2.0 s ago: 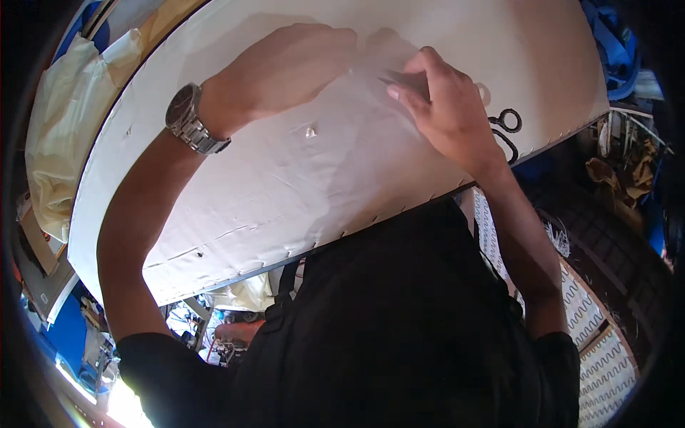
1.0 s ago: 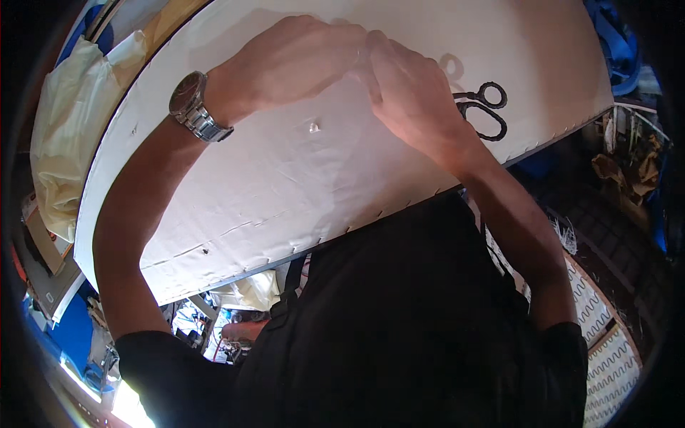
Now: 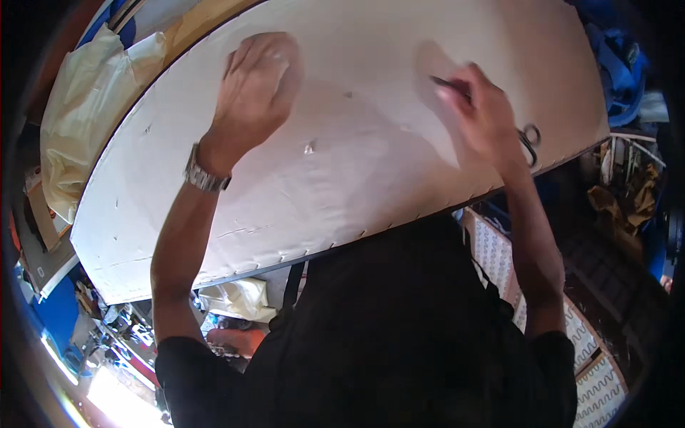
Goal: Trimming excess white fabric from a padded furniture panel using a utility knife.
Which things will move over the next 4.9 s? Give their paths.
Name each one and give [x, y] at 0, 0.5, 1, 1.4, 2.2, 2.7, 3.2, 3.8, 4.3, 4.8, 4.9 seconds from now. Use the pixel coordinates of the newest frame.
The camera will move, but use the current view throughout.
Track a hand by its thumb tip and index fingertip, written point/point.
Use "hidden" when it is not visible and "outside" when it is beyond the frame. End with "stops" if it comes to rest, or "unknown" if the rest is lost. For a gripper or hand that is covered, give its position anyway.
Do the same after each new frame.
black-handled scissors: [484, 111] [556, 117] [566, 86] [554, 54] [555, 45] [550, 47] [561, 59] [551, 93] [556, 102] [548, 110] [548, 112]
left hand: [296, 65]/[294, 53] [524, 171]/[521, 107] [502, 121]/[489, 68] [542, 140]/[535, 88] [548, 145]/[540, 95] [549, 144]/[539, 95] [549, 144]/[542, 95] [546, 148]/[540, 101] [547, 155]/[546, 115] stops
right hand: [440, 90]/[455, 86] [545, 79]/[536, 79] [542, 76]/[543, 72] [517, 65]/[509, 46] [515, 62]/[500, 45] [507, 62]/[493, 41] [520, 69]/[527, 61] [509, 71]/[518, 77] [518, 69]/[529, 81] [513, 74]/[524, 86] [514, 73]/[524, 85]

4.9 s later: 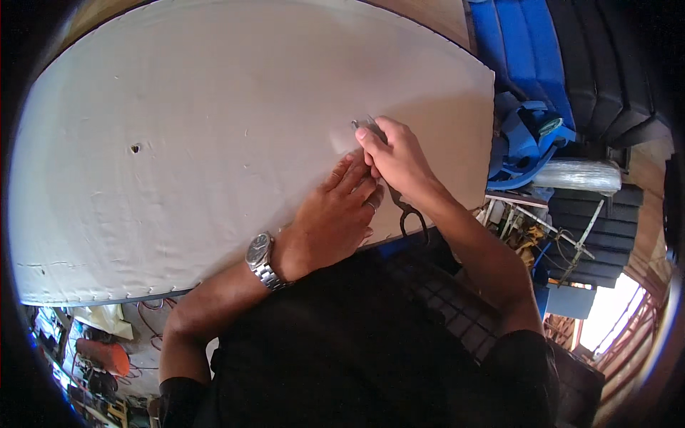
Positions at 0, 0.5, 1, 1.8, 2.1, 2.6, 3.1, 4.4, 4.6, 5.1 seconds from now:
black-handled scissors: [390, 180] [409, 166] [422, 126] [396, 66] [386, 69] [417, 60] [431, 78] [425, 147] [422, 149] [414, 148]
left hand: [369, 227]/[383, 187] [362, 229]/[360, 209] [357, 205]/[367, 171] [308, 202]/[317, 148] [312, 200]/[314, 157] [324, 147]/[334, 117] [325, 125]/[335, 120] [331, 122]/[339, 115] [329, 117]/[338, 109] [324, 119]/[337, 114]
right hand: [357, 131]/[369, 145] [355, 126]/[367, 132] [364, 119]/[375, 113] [354, 112]/[348, 101] [354, 116]/[354, 107] [364, 97]/[366, 98] [379, 109]/[370, 93] [382, 145]/[388, 130] [372, 142]/[381, 124] [354, 131]/[363, 121]

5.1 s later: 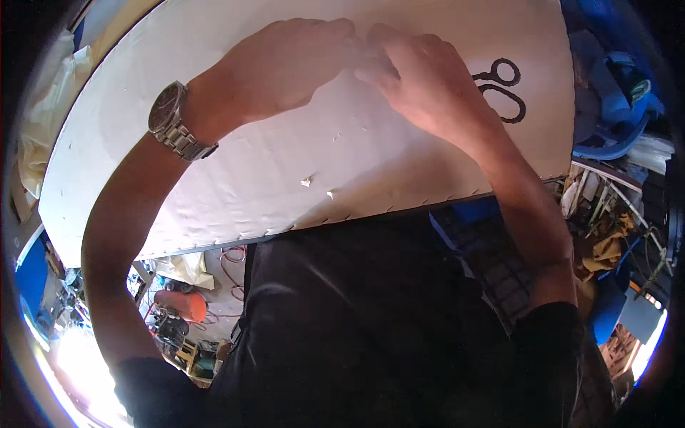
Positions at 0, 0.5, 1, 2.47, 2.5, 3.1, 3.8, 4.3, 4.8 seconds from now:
black-handled scissors: [452, 81] [443, 86] [430, 100] [558, 149] [563, 143] [582, 50] [578, 36] [588, 42] [590, 72]
left hand: [325, 63]/[340, 53] [329, 63]/[338, 56] [324, 61]/[332, 54] [526, 135]/[537, 85] [529, 145]/[541, 97] [512, 56]/[526, 27] [501, 86]/[522, 61] [501, 88]/[519, 58] [485, 23]/[504, 12]
right hand: [362, 69]/[375, 56] [356, 72]/[369, 59] [351, 78]/[376, 61] [547, 133]/[547, 133] [552, 129]/[551, 130] [540, 32]/[546, 16] [532, 25]/outside [546, 27]/[549, 7] [561, 59]/[571, 51]

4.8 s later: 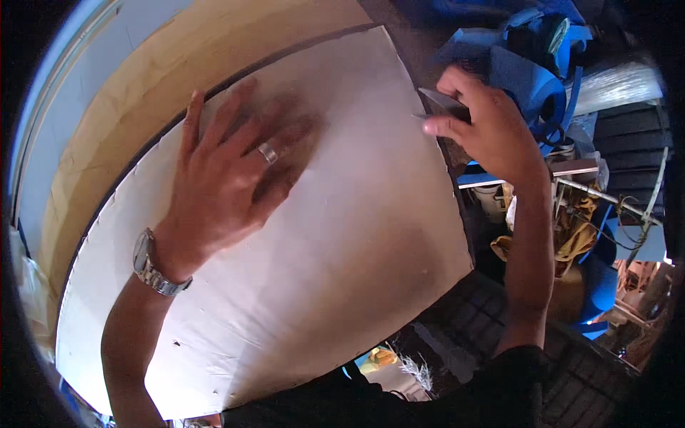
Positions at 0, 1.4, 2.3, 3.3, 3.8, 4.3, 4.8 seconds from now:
black-handled scissors: [482, 116] [451, 103] hidden hidden [390, 63] [401, 74] [449, 112]
white fabric-covered furniture panel: [203, 273] [215, 273] [222, 289] [187, 288] stops
left hand: [280, 168]/[299, 127] [335, 127]/[313, 47] [307, 93]/[316, 28] [379, 368]/[408, 342] [361, 327]/[393, 285] [380, 309]/[408, 281] [394, 307]/[413, 289]
right hand: [424, 125]/[443, 95] [404, 93]/[421, 98] [351, 57]/[383, 57] [377, 61]/[387, 54] [371, 55]/[386, 47] [373, 56]/[389, 36] [399, 104]/[417, 87]

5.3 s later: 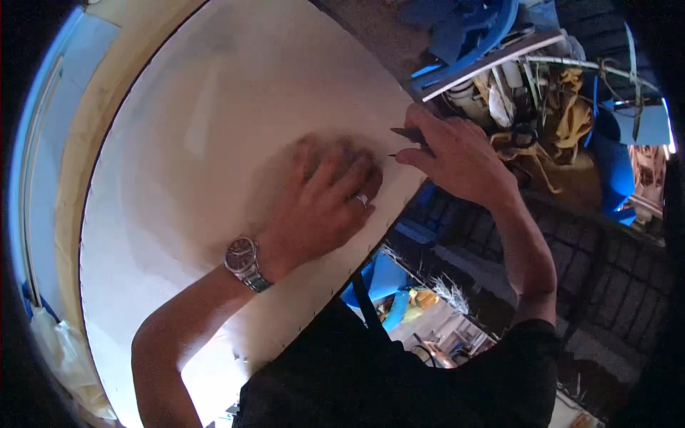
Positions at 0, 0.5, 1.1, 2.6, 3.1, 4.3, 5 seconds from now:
black-handled scissors: [460, 148] [453, 152] [451, 124] [468, 114] hidden [466, 151] [406, 91]
left hand: [362, 209]/[373, 179] [363, 208]/[371, 177] [368, 199]/[379, 170] [369, 193]/[382, 163] [358, 198]/[372, 170] [351, 207]/[366, 182] [336, 211]/[363, 179]
right hand: [402, 154]/[416, 130] [397, 164]/[401, 135] [387, 141]/[387, 126] [393, 147]/[417, 143] [388, 159]/[408, 146] [405, 151]/[400, 139] [379, 148]/[365, 150]

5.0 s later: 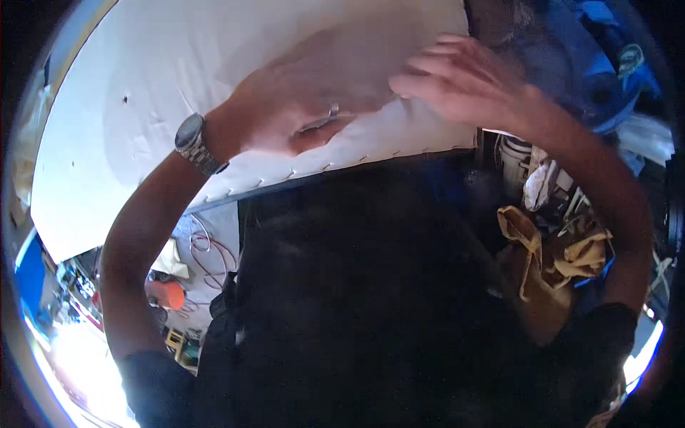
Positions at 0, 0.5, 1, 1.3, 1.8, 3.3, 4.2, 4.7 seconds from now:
black-handled scissors: [476, 70] [492, 32] [483, 74] [468, 78] [463, 129] [441, 149] [503, 148] [535, 126]
left hand: [335, 115]/[380, 102] [388, 102]/[401, 77] [371, 94]/[385, 88] [370, 93]/[384, 86] [370, 79]/[384, 80] [375, 78]/[395, 80] [355, 173]/[353, 167] [368, 165]/[365, 157]
right hand: [415, 95]/[402, 86] [441, 65]/[427, 55] [419, 96]/[417, 70] [405, 95]/[406, 75] [405, 108]/[430, 92] [390, 111]/[424, 107] [498, 148]/[495, 151] [525, 117]/[521, 117]

